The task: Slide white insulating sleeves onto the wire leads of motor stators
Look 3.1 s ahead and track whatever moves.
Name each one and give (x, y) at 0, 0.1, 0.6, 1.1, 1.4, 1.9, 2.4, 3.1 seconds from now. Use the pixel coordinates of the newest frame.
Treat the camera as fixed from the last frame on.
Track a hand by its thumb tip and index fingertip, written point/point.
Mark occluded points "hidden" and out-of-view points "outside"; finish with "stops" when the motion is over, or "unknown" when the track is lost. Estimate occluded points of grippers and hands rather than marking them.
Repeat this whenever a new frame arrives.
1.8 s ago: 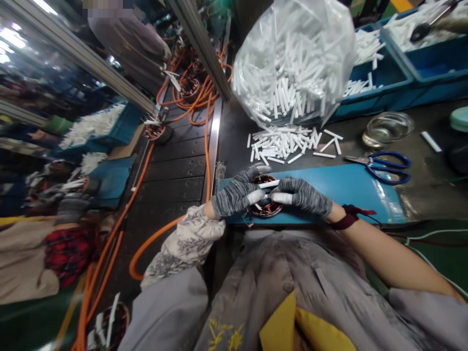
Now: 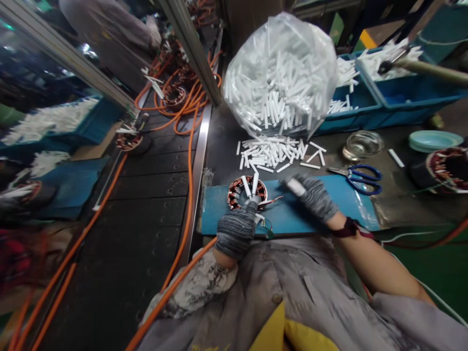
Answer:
copper-wound stator with orange cable: (246, 195) (246, 195) (245, 195) (245, 195) (245, 194) (193, 212) (138, 226) (52, 249)
white insulating sleeve: (310, 166) (309, 166) (294, 191) (265, 207) (272, 206) (231, 203) hidden hidden
left hand: (256, 215)/(256, 199) (254, 214)/(256, 198) (259, 211)/(258, 198) (259, 210)/(258, 198) (261, 220)/(261, 201) (223, 218)/(225, 198) unknown
right hand: (284, 180)/(284, 187) (298, 164)/(306, 166) (293, 193)/(289, 189) (270, 209)/(267, 214) (281, 194)/(277, 208) (292, 202)/(288, 200) (288, 205)/(284, 202) (288, 209)/(283, 204)

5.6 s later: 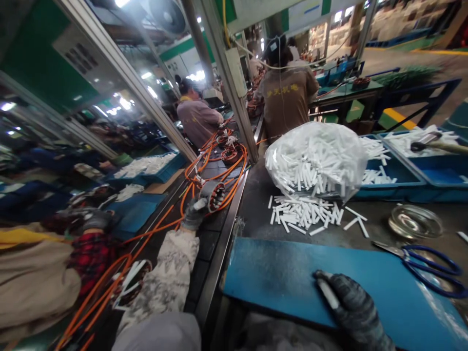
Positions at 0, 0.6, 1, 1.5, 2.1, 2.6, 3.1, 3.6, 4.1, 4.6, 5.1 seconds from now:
copper-wound stator with orange cable: (216, 198) (280, 264) (277, 266) (266, 256) (268, 261) (272, 255) (273, 254) stops
white insulating sleeve: (351, 223) (351, 223) (351, 223) (351, 223) (351, 223) (349, 222) (318, 259) (296, 265) (297, 273) (334, 249) (362, 231)
white insulating sleeve: hidden hidden hidden hidden hidden hidden (318, 232) (318, 232) (318, 232) (318, 230) (316, 267)
left hand: (214, 196)/(213, 190) (252, 262)/(265, 261) (255, 227)/(257, 222) (252, 251)/(253, 254) (255, 272)/(261, 263) (272, 275)/(269, 256) (267, 268)/(275, 261) (269, 268)/(278, 264) (272, 275)/(280, 268) stops
right hand: (326, 286)/(319, 277) (328, 283)/(322, 275) (281, 284)/(278, 270) (282, 271)/(280, 263) (285, 277)/(299, 303) (343, 227)/(344, 226) (314, 263)/(311, 251) (300, 269)/(290, 265) (295, 274)/(292, 277) (320, 230)/(318, 226) (315, 269)/(310, 262)

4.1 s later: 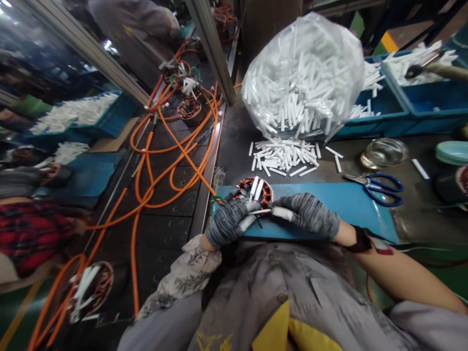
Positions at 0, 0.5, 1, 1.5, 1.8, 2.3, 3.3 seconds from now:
copper-wound stator with orange cable: (254, 196) (254, 196) (255, 196) (254, 196) (255, 196) (201, 219) outside
white insulating sleeve: (275, 208) (310, 185) (336, 169) stops
white insulating sleeve: (298, 171) (296, 172) (293, 200) (263, 212) (273, 206) (211, 192) hidden
left hand: (252, 213)/(260, 207) (252, 211)/(261, 205) (253, 211)/(261, 204) (258, 218)/(263, 203) (262, 217)/(266, 203) (218, 222)/(212, 199) (211, 167)/(205, 158)
right hand: (273, 209)/(270, 212) (298, 172)/(296, 169) (291, 203)/(287, 198) (270, 217)/(259, 209) (299, 191)/(285, 200) unknown

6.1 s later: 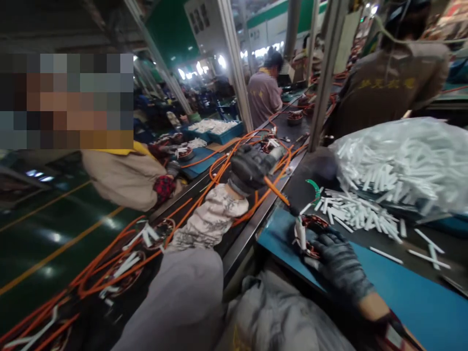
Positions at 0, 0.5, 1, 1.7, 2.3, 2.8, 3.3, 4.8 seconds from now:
copper-wound stator with orange cable: (312, 237) (321, 254) (329, 252) (354, 249) (358, 246) (354, 252) (348, 251) (357, 257)
right hand: (304, 255)/(306, 243) (323, 275)/(317, 252) (338, 283)/(342, 256) (349, 272)/(347, 251) (366, 283)/(356, 261) (365, 275)/(353, 256) (344, 252)/(338, 262) (354, 273)/(340, 261)

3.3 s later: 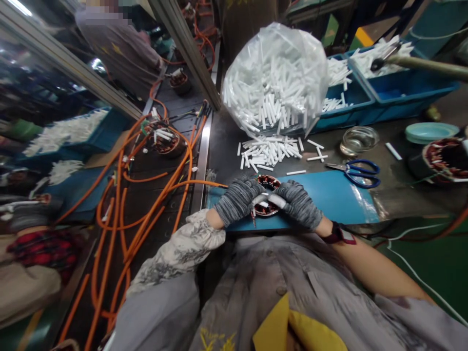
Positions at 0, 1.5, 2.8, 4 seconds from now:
copper-wound stator with orange cable: (266, 196) (268, 202) (266, 200) (254, 187)
white insulating sleeve: (296, 173) (296, 173) (296, 173) (291, 187)
left hand: (264, 194)/(264, 191) (268, 212)/(281, 198) (265, 201)/(275, 194) (270, 200)/(260, 181)
right hand: (267, 196)/(270, 204) (277, 209)/(268, 204) (269, 200)/(268, 203) (291, 188)/(288, 182)

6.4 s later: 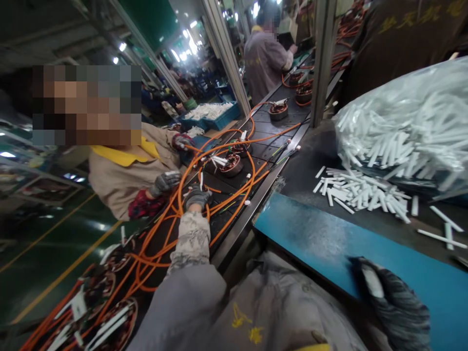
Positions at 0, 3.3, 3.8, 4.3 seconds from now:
copper-wound stator with orange cable: (230, 163) (326, 219) (331, 224) (329, 222)
right hand: (366, 273)/(360, 263) (357, 246)/(350, 225) (345, 243)/(331, 230) (343, 253)/(336, 232)

